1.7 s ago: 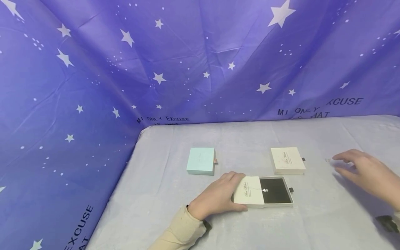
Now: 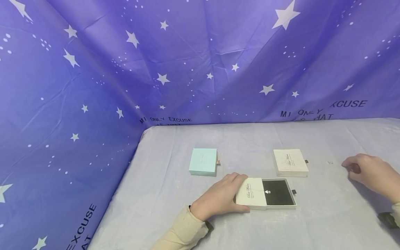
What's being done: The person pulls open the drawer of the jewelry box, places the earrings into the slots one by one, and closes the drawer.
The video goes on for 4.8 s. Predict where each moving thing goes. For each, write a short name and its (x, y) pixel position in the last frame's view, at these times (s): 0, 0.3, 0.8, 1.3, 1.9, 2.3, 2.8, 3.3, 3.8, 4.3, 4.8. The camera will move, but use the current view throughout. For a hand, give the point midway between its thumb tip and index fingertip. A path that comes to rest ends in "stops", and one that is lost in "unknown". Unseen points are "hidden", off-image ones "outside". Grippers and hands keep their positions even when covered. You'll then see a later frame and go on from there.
small silver earring: hidden hidden hidden (340, 170) (336, 168) (332, 168) (323, 170) (311, 174) (298, 181) (289, 188) (282, 190)
right hand: (357, 171) (356, 172) (355, 174) (352, 170) (347, 172) (342, 172) (336, 175) (324, 178) (309, 185) (298, 191) (291, 193)

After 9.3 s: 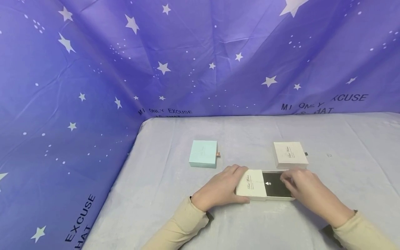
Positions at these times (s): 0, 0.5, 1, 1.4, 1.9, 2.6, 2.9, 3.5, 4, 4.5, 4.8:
right hand: (288, 183) (289, 185) (288, 186) (289, 187) (288, 188) (287, 188) (286, 187) (289, 187) (288, 187) (292, 180) (300, 179)

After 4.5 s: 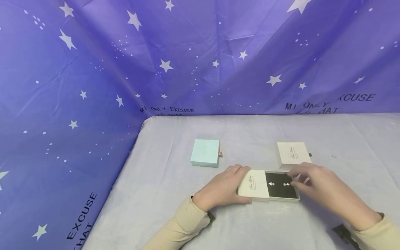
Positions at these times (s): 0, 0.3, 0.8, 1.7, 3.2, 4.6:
right hand: (296, 181) (304, 181) (307, 188) (306, 189) (299, 188) (268, 175)

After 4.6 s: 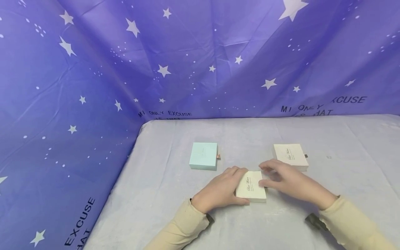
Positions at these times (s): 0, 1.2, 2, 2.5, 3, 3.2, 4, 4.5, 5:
cream jewelry box with sliding drawer: (251, 186) (251, 186) (249, 167) (248, 159) stops
left hand: (254, 188) (254, 188) (250, 170) (250, 161) (250, 161) (250, 161) (249, 158) (227, 154) (211, 155)
right hand: (265, 176) (260, 188) (258, 168) (258, 160) (257, 160) (257, 160) (254, 157) (238, 154) (221, 155)

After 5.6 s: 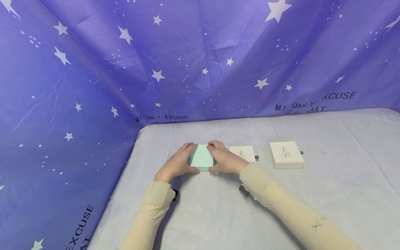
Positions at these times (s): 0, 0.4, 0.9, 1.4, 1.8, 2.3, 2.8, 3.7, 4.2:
mint green jewelry box: (201, 157) (202, 157) (201, 157) (205, 160) (214, 166) (230, 178) (243, 188) (249, 192) (249, 193)
left hand: (203, 158) (204, 158) (203, 158) (207, 163) (214, 171) (230, 183) (243, 192) (249, 198) (248, 198)
right hand: (212, 159) (212, 159) (211, 160) (216, 164) (225, 169) (242, 180) (257, 192) (262, 196) (262, 196)

